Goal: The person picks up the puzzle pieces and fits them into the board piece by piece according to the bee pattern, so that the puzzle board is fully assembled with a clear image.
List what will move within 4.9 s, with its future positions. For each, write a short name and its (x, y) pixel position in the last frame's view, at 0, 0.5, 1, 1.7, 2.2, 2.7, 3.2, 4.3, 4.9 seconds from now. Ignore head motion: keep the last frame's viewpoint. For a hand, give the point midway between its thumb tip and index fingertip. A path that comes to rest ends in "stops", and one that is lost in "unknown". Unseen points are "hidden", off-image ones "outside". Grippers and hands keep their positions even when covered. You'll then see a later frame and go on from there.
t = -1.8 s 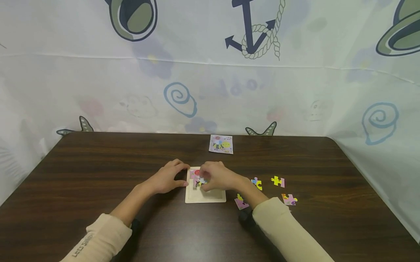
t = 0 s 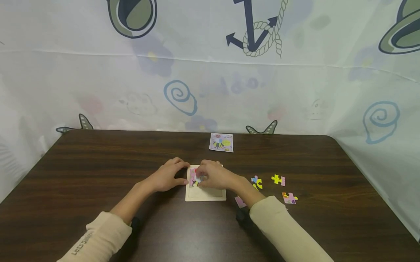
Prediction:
right hand: (192, 183) (193, 183) (194, 179) (216, 171) (243, 173) (251, 185) stops

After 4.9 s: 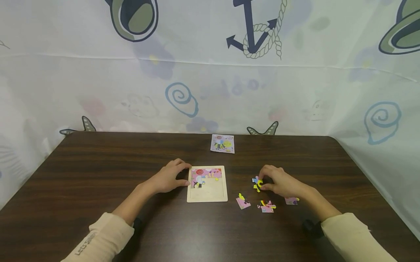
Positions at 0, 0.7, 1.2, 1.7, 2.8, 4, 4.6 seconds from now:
blue, yellow and black puzzle piece: (257, 183) (256, 181) (246, 179) (230, 178) (207, 182) stops
right hand: (255, 185) (254, 183) (243, 180) (227, 179) (205, 183) stops

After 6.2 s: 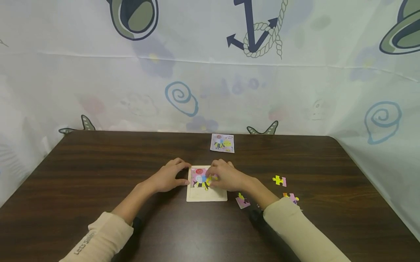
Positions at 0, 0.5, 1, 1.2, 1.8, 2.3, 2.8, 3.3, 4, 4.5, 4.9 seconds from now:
right hand: (203, 183) (206, 178) (217, 177) (224, 176) (250, 174) (272, 178) (277, 182) stops

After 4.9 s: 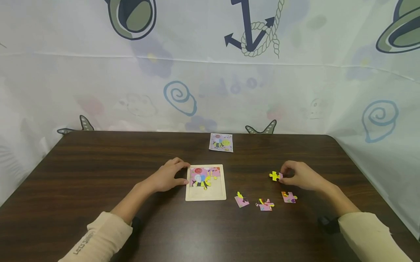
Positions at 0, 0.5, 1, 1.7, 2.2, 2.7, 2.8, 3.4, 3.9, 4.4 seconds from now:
yellow puzzle piece with pink edge: (276, 176) (262, 173) (239, 172) (216, 179) stops
right hand: (275, 178) (261, 175) (238, 173) (215, 181) (212, 182) stops

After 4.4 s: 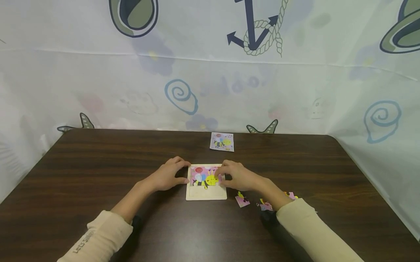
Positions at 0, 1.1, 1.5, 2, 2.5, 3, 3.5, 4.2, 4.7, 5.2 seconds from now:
pink corner puzzle piece with yellow tab: (242, 200) (242, 200) (242, 200) (242, 201) (242, 201) (242, 200) (242, 199) (219, 191) (203, 189) (196, 189)
right hand: (212, 182) (239, 195) (241, 201) (240, 201) (241, 201) (241, 202) (240, 199) (217, 192) (201, 190) (194, 190)

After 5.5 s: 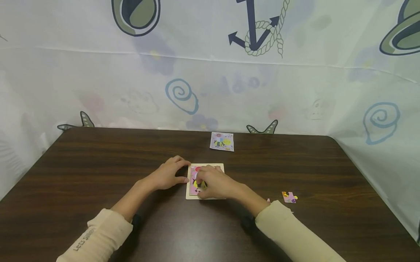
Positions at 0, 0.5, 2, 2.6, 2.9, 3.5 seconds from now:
right hand: (192, 191) (193, 191) (192, 189) (198, 183) (210, 180) (241, 182)

